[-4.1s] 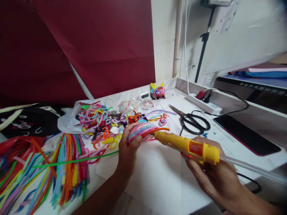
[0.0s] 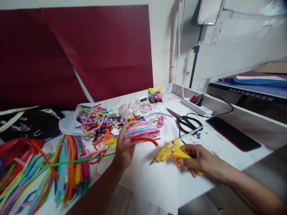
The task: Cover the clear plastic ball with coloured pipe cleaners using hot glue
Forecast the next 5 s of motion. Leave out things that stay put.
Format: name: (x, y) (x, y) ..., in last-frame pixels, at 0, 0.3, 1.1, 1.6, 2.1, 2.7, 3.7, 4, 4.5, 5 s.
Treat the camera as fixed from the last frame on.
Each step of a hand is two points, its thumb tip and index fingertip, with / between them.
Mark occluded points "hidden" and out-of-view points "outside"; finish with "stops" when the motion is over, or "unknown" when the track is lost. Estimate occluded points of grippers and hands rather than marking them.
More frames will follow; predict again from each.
clear plastic ball covered in pipe cleaners: (142, 131) (144, 133) (147, 136) (148, 137) (149, 136) (149, 137) (151, 138) (153, 139) (159, 132) (161, 135)
orange pipe cleaner: (147, 139) (153, 145) (160, 142) (159, 140) (159, 140) (159, 142) (154, 142) (154, 135) (163, 140) (165, 143)
left hand: (130, 138)/(135, 122) (133, 143)/(137, 124) (145, 144)/(143, 126) (145, 144)/(143, 127) (145, 144)/(143, 127) (145, 145)/(143, 127) (139, 142)/(145, 126) (142, 136)/(148, 123) (151, 137)/(153, 121) (160, 140)/(156, 125)
right hand: (177, 162)/(180, 162) (175, 158)/(178, 159) (168, 145)/(167, 145) (167, 138)/(168, 143) (163, 142)/(167, 142) (164, 142)/(168, 142) (165, 143)/(160, 126) (166, 139)/(159, 130) (172, 142)/(167, 124) (170, 147)/(166, 127)

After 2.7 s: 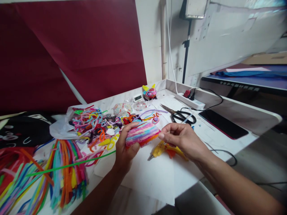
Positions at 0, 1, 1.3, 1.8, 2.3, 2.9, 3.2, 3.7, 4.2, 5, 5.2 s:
clear plastic ball covered in pipe cleaners: (143, 134) (144, 135) (146, 136) (152, 128) (154, 131) (154, 136) (153, 140) (141, 138) (139, 139) (139, 144) (140, 144)
orange pipe cleaner: (152, 138) (148, 138) (148, 132) (155, 136) (159, 139) hidden hidden hidden hidden hidden hidden
left hand: (138, 142)/(136, 125) (131, 140)/(138, 124) (135, 134)/(141, 120) (144, 134)/(146, 118) (153, 136)/(149, 121) (156, 140)/(148, 125) (156, 144)/(148, 131) (144, 140)/(136, 131) (139, 141)/(134, 136) (141, 144)/(137, 137) (141, 146)/(137, 137)
right hand: (157, 138)/(161, 137) (158, 138)/(154, 122) (158, 134)/(152, 126) (164, 137)/(159, 120) (163, 141)/(159, 123) (163, 146)/(159, 126) (162, 150)/(158, 131) (147, 146)/(144, 128) (143, 146)/(140, 132) (144, 150)/(140, 136) (145, 152)/(140, 137)

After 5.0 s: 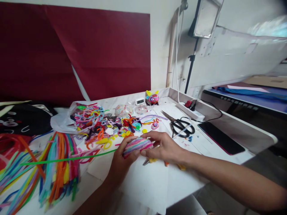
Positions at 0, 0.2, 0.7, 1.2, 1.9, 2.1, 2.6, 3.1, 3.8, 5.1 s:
clear plastic ball covered in pipe cleaners: (138, 146) (138, 147) (138, 149) (139, 147) (136, 146) (136, 146) (136, 145) (131, 142) (127, 140) (133, 146)
yellow hot glue gun: (157, 160) (157, 160) (157, 160) (157, 160) (157, 160) (157, 160) (157, 160) (157, 160) (161, 152) (157, 149)
left hand: (139, 147)/(136, 139) (140, 149)/(136, 140) (139, 149)/(136, 140) (138, 148)/(135, 138) (137, 147)/(134, 139) (139, 147)/(135, 139) (137, 146)/(135, 139) (132, 142)/(129, 135) (126, 139)/(123, 132) (136, 148)/(132, 136)
right hand: (142, 153)/(139, 139) (142, 155)/(139, 140) (143, 157)/(141, 141) (142, 155)/(139, 139) (139, 153)/(138, 140) (141, 155)/(139, 141) (139, 152)/(137, 141) (176, 159)/(170, 146) (181, 167)/(174, 157) (140, 151)/(138, 138)

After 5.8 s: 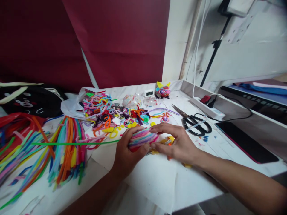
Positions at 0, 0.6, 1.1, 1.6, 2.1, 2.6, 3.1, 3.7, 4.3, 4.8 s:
clear plastic ball covered in pipe cleaners: (143, 139) (144, 141) (146, 142) (145, 141) (145, 141) (146, 140) (136, 134) (140, 138) (143, 140) (147, 143)
left hand: (147, 142)/(142, 130) (149, 146)/(144, 132) (150, 145)/(145, 132) (150, 144)/(145, 132) (149, 143)/(143, 133) (148, 141)/(143, 132) (129, 130)/(130, 121) (129, 128)/(137, 127) (131, 129)/(138, 129) (134, 132)/(138, 129)
right hand: (152, 145)/(150, 133) (154, 148)/(151, 135) (154, 148)/(152, 136) (154, 147)/(152, 136) (154, 147)/(152, 136) (153, 145)/(152, 135) (157, 140)/(155, 131) (155, 141)/(154, 136) (158, 137)/(158, 142) (158, 134)/(156, 135)

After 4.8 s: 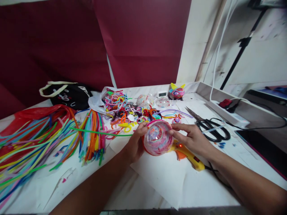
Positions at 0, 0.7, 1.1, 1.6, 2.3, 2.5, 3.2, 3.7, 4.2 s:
clear plastic ball covered in pipe cleaners: (158, 138) (157, 135) (157, 134) (155, 132) (157, 133) stops
left hand: (148, 126)/(150, 125) (157, 136)/(155, 120) (157, 136)/(156, 120) (158, 137)/(155, 120) (163, 144)/(161, 123) stops
right hand: (170, 131)/(167, 133) (159, 140)/(154, 143) (157, 141)/(156, 144) (156, 141)/(159, 144) (162, 144)/(164, 148) (159, 145)/(163, 149) (161, 144)/(164, 149) (161, 141)/(164, 150) (162, 143)/(166, 150)

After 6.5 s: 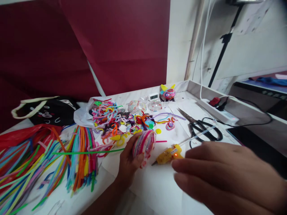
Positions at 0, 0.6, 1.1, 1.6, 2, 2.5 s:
short pink pipe cleaner piece: hidden hidden hidden hidden (134, 105) (145, 110)
left hand: (142, 151)/(139, 135) (144, 155)/(141, 135) (143, 156)/(141, 136) (143, 156)/(142, 136) (144, 156)/(143, 136) (147, 157)/(146, 137)

